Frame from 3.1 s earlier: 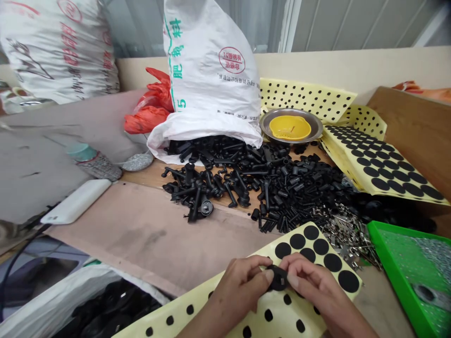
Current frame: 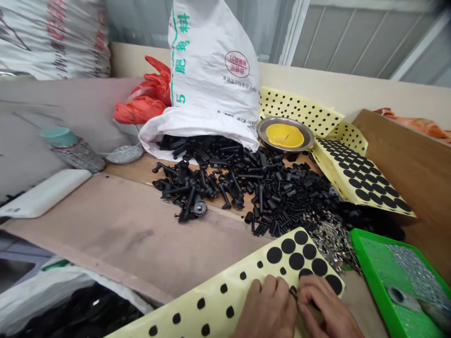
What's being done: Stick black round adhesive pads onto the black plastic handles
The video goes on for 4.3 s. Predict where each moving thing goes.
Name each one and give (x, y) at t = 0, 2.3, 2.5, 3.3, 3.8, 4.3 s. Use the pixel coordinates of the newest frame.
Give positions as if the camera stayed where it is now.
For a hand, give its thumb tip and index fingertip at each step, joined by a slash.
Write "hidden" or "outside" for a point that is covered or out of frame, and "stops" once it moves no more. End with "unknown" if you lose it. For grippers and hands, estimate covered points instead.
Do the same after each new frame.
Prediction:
black plastic handle: (195, 207) hidden hidden (264, 274) (267, 279) (266, 280)
black round adhesive pad: (294, 293) hidden hidden hidden (281, 281) (278, 282)

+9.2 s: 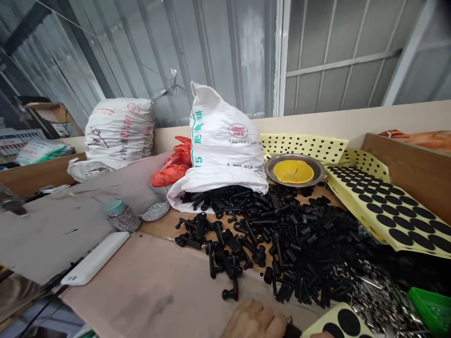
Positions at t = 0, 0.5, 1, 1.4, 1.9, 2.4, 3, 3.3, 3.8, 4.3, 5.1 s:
black plastic handle: (291, 330) outside outside outside outside outside outside outside outside outside outside

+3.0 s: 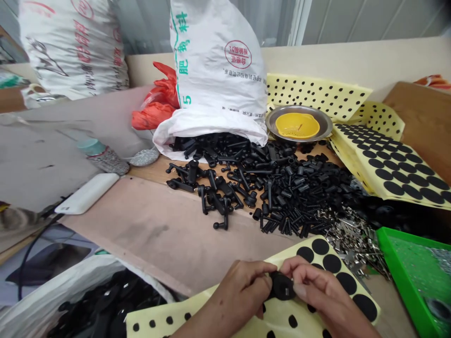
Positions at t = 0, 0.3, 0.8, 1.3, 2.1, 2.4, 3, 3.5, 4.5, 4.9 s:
left hand: (271, 280)/(284, 291) (269, 281)/(282, 288) (270, 283)/(282, 282) (263, 286)/(280, 290) (265, 281)/(281, 294) (267, 281)/(281, 295) (266, 281)/(279, 290) (263, 280)/(277, 286) (264, 280)/(278, 292) (264, 280)/(277, 290)

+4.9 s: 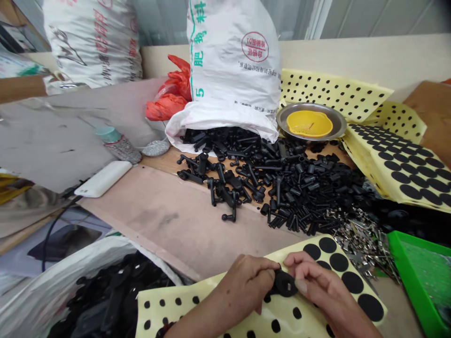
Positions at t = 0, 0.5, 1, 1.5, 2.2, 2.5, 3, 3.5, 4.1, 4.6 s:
black round adhesive pad: (286, 284) (289, 286) (286, 284) (285, 284) (284, 284) (285, 284) (284, 283) (282, 278) (280, 273) (280, 274)
left hand: (271, 272)/(283, 282) (268, 278)/(283, 286) (271, 271)/(282, 284) (269, 271)/(281, 283) (272, 275)/(283, 290) (273, 278)/(285, 290) (272, 284)/(282, 289) (271, 282)/(276, 295) (271, 278)/(278, 282) (274, 275)/(280, 272)
right hand: (296, 277)/(300, 290) (301, 280)/(303, 292) (298, 280)/(302, 294) (297, 280)/(300, 294) (295, 281)/(298, 294) (295, 281)/(298, 294) (292, 285)/(298, 297) (290, 283)/(298, 300) (287, 275)/(291, 288) (289, 277)/(292, 294)

